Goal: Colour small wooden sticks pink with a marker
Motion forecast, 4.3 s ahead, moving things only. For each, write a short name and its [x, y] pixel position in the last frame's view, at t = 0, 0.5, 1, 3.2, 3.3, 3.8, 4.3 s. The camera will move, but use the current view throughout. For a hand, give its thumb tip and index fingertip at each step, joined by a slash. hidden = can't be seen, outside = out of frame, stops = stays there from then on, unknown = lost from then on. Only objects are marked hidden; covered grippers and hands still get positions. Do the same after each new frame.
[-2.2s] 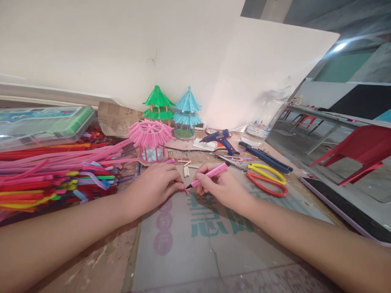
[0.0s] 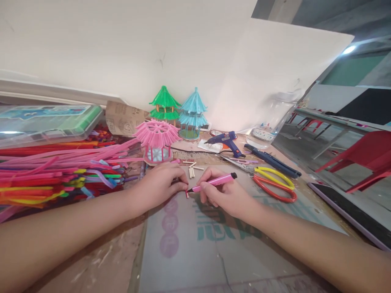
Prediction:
pink marker: [213, 182] [213, 182] [213, 183] hidden hidden hidden [248, 236]

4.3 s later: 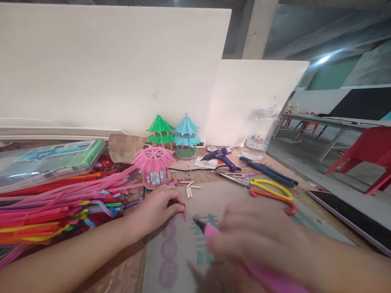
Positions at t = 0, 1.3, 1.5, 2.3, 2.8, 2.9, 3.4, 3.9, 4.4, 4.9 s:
pink marker: [235, 256] [209, 206] [210, 206] [210, 205] [211, 202] stops
right hand: [217, 246]/[207, 251] [196, 212]/[198, 213] [196, 211]/[199, 213] [197, 210]/[200, 213] [197, 206]/[200, 208] [197, 207]/[200, 208] [199, 207]/[201, 209] [194, 204]/[198, 205] [193, 203]/[198, 207] [196, 204]/[201, 208]

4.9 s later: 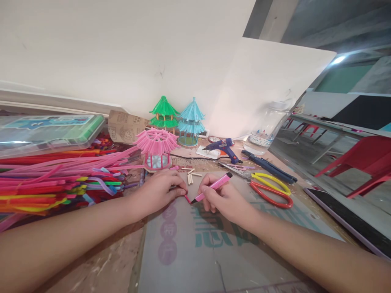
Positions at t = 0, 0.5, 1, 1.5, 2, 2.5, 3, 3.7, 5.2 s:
pink marker: [213, 187] [211, 187] [220, 182] [227, 173] [228, 171] [227, 172] [223, 174] [223, 176] [214, 182]
small wooden stick coloured pink: [188, 199] [187, 198] [186, 198] [186, 188] [186, 178] stops
small pale wooden stick: hidden hidden hidden hidden hidden hidden hidden [191, 177] [191, 199]
left hand: [186, 190]/[186, 195] [185, 191]/[186, 195] [182, 188]/[186, 193] [183, 197]/[188, 183] [175, 175]/[181, 167] [189, 181]/[188, 176] [188, 180]/[188, 174] [187, 181]/[193, 174] [187, 210]/[194, 211]
right hand: [197, 190]/[201, 194] [198, 187]/[200, 193] [204, 180]/[207, 187] [214, 167]/[214, 176] [215, 167]/[215, 176] [214, 168]/[214, 176] [212, 169]/[211, 177] [210, 172]/[209, 178] [200, 184]/[204, 189]

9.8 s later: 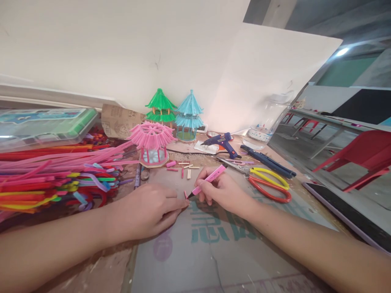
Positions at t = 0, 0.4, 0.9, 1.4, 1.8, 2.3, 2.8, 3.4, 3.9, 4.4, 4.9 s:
left hand: [179, 208]/[188, 209] [180, 207]/[188, 209] [179, 208]/[187, 210] [180, 207]/[188, 209] [179, 208]/[187, 209] [179, 207]/[186, 209] [180, 208]/[189, 209] [180, 209]/[190, 209] [180, 208]/[190, 209] [180, 209]/[190, 209] [177, 199]/[185, 197]

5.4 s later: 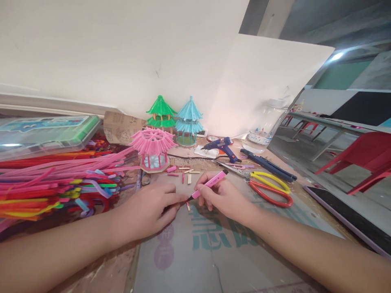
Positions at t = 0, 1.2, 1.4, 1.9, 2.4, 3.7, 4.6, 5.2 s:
left hand: [177, 203]/[188, 203] [175, 204]/[185, 205] [175, 204]/[184, 206] [175, 204]/[184, 207] [176, 204]/[184, 207] [175, 204]/[181, 209] [175, 204]/[185, 204] [176, 203]/[184, 205]

